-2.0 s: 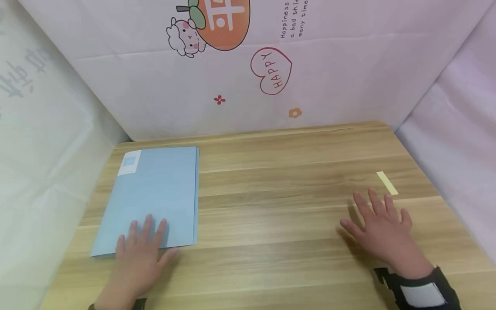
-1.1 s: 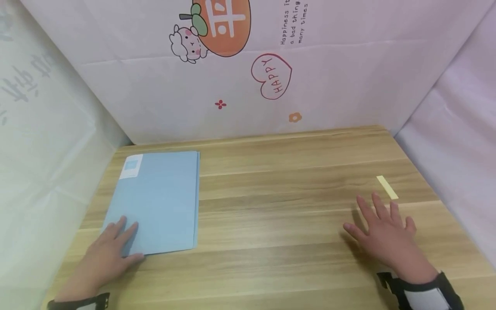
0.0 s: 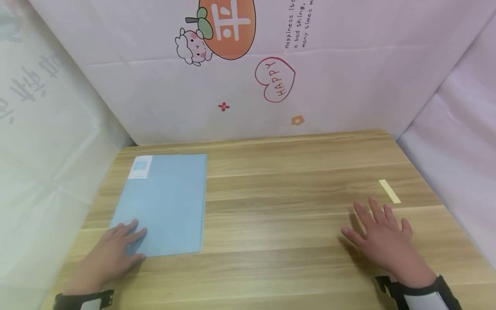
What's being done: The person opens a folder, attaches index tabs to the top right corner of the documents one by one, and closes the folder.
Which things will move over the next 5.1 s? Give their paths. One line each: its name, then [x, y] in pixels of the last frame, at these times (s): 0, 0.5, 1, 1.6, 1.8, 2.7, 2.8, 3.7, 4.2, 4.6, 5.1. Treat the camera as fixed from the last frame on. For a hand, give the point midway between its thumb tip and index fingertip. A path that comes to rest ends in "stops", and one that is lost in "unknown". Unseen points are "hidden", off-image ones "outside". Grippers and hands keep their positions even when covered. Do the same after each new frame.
light blue folder: [164, 205] [177, 204] [197, 204] [219, 201] [230, 200] [265, 198] [269, 198] [291, 198] [293, 197] [294, 194] [292, 192]
left hand: [150, 244] [166, 245] [188, 243] [213, 243] [223, 243] [258, 239] [261, 240] [281, 238] [280, 237] [279, 238] [277, 232]

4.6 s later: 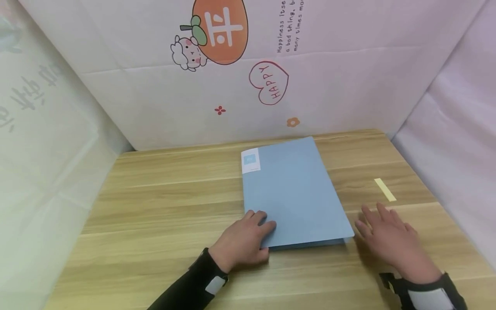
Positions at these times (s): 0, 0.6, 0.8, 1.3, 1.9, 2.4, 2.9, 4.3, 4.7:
light blue folder: [289, 194] [288, 192] [285, 190] [258, 196] [246, 196] [246, 199] stops
left hand: [275, 237] [273, 232] [270, 226] [246, 216] [167, 207] [171, 224] [195, 231] [251, 221] [263, 226]
right hand: [362, 215] [323, 223] [312, 227] [313, 230] stops

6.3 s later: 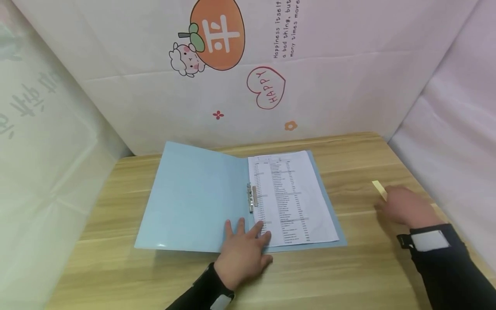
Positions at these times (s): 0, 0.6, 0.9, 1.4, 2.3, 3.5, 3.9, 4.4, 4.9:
yellow index tab pad: [381, 189] [381, 189] [381, 191] [382, 193] [334, 194] [279, 233] [278, 251] [271, 251] [265, 254]
right hand: [385, 199] [392, 204] [395, 206] [393, 205] [345, 196] [288, 231] [282, 244] stops

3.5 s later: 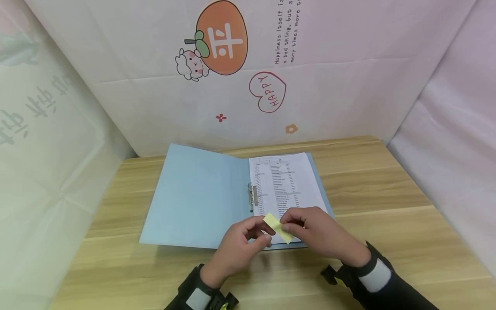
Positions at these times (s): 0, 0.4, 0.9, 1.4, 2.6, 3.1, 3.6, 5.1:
yellow index tab pad: [278, 228] [277, 244] [271, 244] [266, 247] [297, 253] [326, 266] [328, 267] hidden
single yellow index tab: hidden [270, 236] [268, 236] [269, 237] [298, 222] [311, 216] [315, 216] [336, 196]
left hand: [279, 230] [280, 239] [275, 239] [271, 242] [300, 259] [321, 276] [317, 286] [354, 233]
right hand: [287, 228] [281, 240] [281, 240] [282, 242] [311, 229] [326, 223] [328, 222] [345, 204]

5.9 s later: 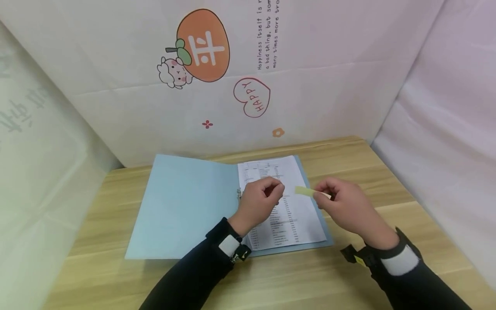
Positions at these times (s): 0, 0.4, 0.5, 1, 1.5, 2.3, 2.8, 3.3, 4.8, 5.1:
single yellow index tab: [309, 192] [297, 197] [296, 197] [296, 194] [298, 188] [291, 153] [291, 153] [294, 153] hidden hidden
left hand: [290, 190] [289, 196] [288, 197] [285, 197] [275, 200] [288, 175] [289, 179] [292, 175] [292, 175] [290, 188]
right hand: [320, 195] [308, 199] [305, 200] [293, 196] [299, 191] [299, 157] [296, 158] [296, 160] [296, 164] [296, 165]

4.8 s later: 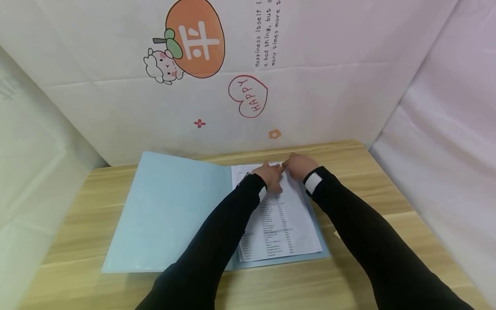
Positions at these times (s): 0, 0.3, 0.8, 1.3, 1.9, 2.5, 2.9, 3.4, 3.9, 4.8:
printed white document sheet: [275, 211] [275, 211] [275, 211] [275, 211] [275, 211] [275, 211] [275, 211] [272, 218] [273, 214] [265, 201]
left hand: [288, 180] [286, 194] [286, 202] [286, 202] [288, 220] [283, 252] [283, 250] [281, 249] [288, 240] [301, 210]
right hand: [293, 168] [293, 169] [295, 186] [298, 238] [301, 244] [300, 243] [305, 227] [318, 221] [319, 222] [293, 227]

